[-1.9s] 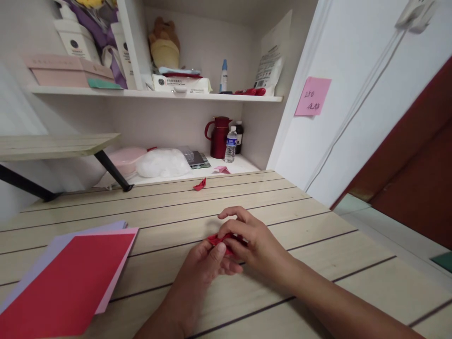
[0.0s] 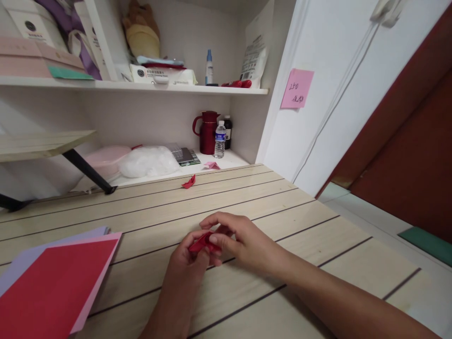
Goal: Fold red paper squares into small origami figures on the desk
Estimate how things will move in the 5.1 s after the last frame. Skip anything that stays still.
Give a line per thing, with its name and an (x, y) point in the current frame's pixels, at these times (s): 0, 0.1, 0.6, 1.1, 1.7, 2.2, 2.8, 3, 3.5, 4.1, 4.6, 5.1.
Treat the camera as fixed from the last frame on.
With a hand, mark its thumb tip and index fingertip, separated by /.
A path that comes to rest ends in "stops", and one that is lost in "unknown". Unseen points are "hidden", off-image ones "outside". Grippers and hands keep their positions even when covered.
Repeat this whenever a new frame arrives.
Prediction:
small red origami boat: (203, 244) (203, 244) (204, 240) (207, 239) (210, 240) (217, 240) (218, 243) (215, 244) (214, 243) (215, 235) (210, 233) (209, 234)
left hand: (214, 247)/(214, 234) (213, 247)/(214, 237) (214, 239)/(216, 238) (218, 241)/(216, 237) (211, 237)/(215, 237) (209, 255)/(218, 233) (206, 253)/(210, 260) (205, 251)/(212, 246) (203, 252)/(202, 258) (205, 249)/(211, 250) (204, 249)/(210, 246) (202, 248)/(208, 239)
right hand: (214, 237)/(202, 231) (211, 236)/(206, 236) (213, 225)/(209, 233) (210, 224)/(214, 234) (216, 231)/(214, 237) (226, 228)/(224, 232) (226, 234)/(226, 237) (225, 234)/(226, 236) (221, 236)/(226, 237) (216, 244)/(208, 233) (221, 222)/(210, 220) (216, 240)/(214, 240)

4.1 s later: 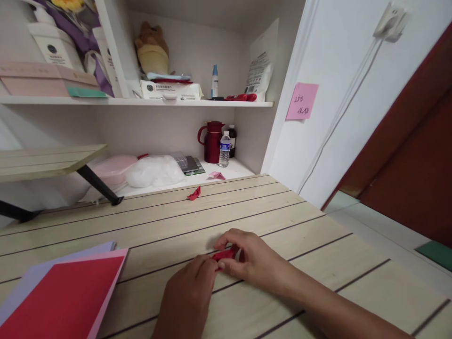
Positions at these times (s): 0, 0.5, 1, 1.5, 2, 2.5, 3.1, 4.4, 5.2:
small red origami boat: (223, 255) (219, 253) (218, 256) (215, 258) (214, 251) stops
left hand: (214, 271)/(219, 272) (212, 271)/(218, 268) (211, 272)/(217, 262) (207, 268)/(208, 255) (205, 264)/(207, 252) (204, 268)/(212, 262) (207, 261)/(195, 240) (209, 254)/(211, 259) (206, 253)/(207, 256)
right hand: (224, 265)/(216, 252) (229, 241)/(218, 239) (225, 262)/(224, 263) (229, 259)/(237, 270) (231, 249)/(231, 261) (229, 254)/(221, 254) (232, 251)/(234, 264) (223, 247)/(228, 249) (222, 253)/(226, 251)

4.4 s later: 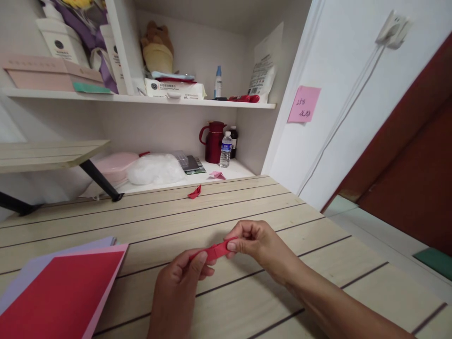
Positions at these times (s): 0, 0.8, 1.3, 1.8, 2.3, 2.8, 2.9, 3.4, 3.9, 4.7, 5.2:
small red origami boat: (215, 251) (215, 251) (213, 254) (218, 255) (218, 248) (214, 243) (214, 243) (209, 250) (206, 253) (206, 261) (207, 250)
left hand: (210, 250)/(211, 255) (208, 249)/(208, 252) (208, 248)/(210, 254) (216, 257)/(209, 258) (203, 248)/(209, 257) (193, 245)/(201, 238) (195, 245)/(201, 239) (196, 245)/(200, 234) (196, 242)/(191, 234) (198, 256)/(203, 258) (184, 240)/(184, 239)
right hand: (224, 243)/(229, 246) (222, 250)/(226, 248) (222, 247)/(230, 251) (218, 270)/(219, 232) (223, 249)/(226, 260) (225, 245)/(223, 229) (226, 248)/(223, 241) (228, 249)/(225, 265) (223, 250)/(218, 260) (220, 260)/(218, 267) (222, 249)/(221, 254)

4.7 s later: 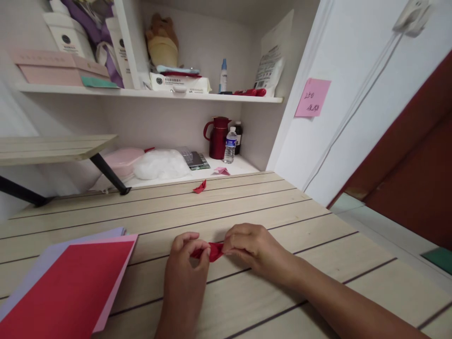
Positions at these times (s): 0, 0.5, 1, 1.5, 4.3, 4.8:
small red origami boat: (213, 251) (214, 241) (212, 250) (215, 251) (219, 184) (220, 184)
left hand: (205, 247)/(209, 249) (191, 231)/(190, 231) (197, 250)/(201, 253) (196, 253)/(200, 261) unknown
right hand: (227, 250)/(225, 257) (228, 241)/(227, 245) (227, 248)/(225, 255) (228, 247)/(219, 245) (224, 192)/(225, 189) (230, 186)/(225, 182)

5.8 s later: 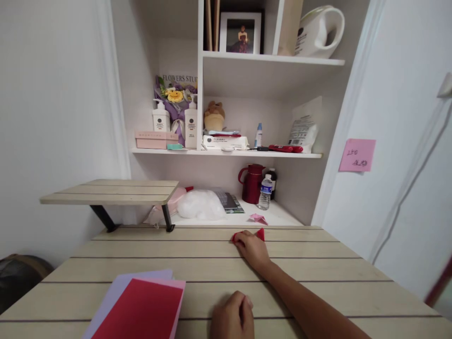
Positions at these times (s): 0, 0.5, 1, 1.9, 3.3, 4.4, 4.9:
small red origami boat: (235, 238) (260, 304) (267, 320) (265, 307) (265, 311) (271, 301) (273, 318)
left hand: (247, 298)/(253, 315) (235, 279)/(242, 274) (262, 310)/(263, 303) (257, 303)/(264, 298) (257, 305)/(259, 306) (267, 318)/(257, 281) (266, 326)/(275, 324)
right hand: (237, 243)/(234, 245) (278, 314)/(273, 329) (288, 314)/(276, 327) (274, 316)/(264, 292) (287, 311)/(271, 305) (290, 304)/(286, 310) (292, 320)/(290, 328)

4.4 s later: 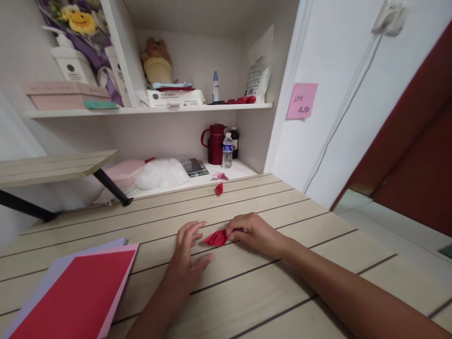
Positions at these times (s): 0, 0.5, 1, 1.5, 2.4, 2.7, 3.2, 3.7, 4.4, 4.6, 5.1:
small red origami boat: (216, 238) (217, 249) (217, 252) (219, 254) (219, 250) (219, 250) (218, 251) (218, 248) (214, 246) (213, 245) (210, 245)
left hand: (209, 251)/(204, 227) (208, 256)/(216, 253) (208, 261)/(211, 262) (211, 259)/(208, 267) (212, 260)/(210, 264) (213, 261)/(211, 265) (213, 259)/(212, 264) (209, 256)/(210, 262) (205, 253)/(205, 238) (204, 247)/(205, 246) (194, 246)/(198, 254)
right hand: (228, 236)/(226, 241) (228, 246)/(227, 251) (228, 249)/(226, 254) (232, 250)/(229, 261) (232, 248)/(230, 254) (229, 250)/(227, 256) (229, 248)/(226, 253) (232, 243)/(231, 249) (229, 244)/(227, 247) (229, 247)/(226, 248) (227, 245)/(218, 243)

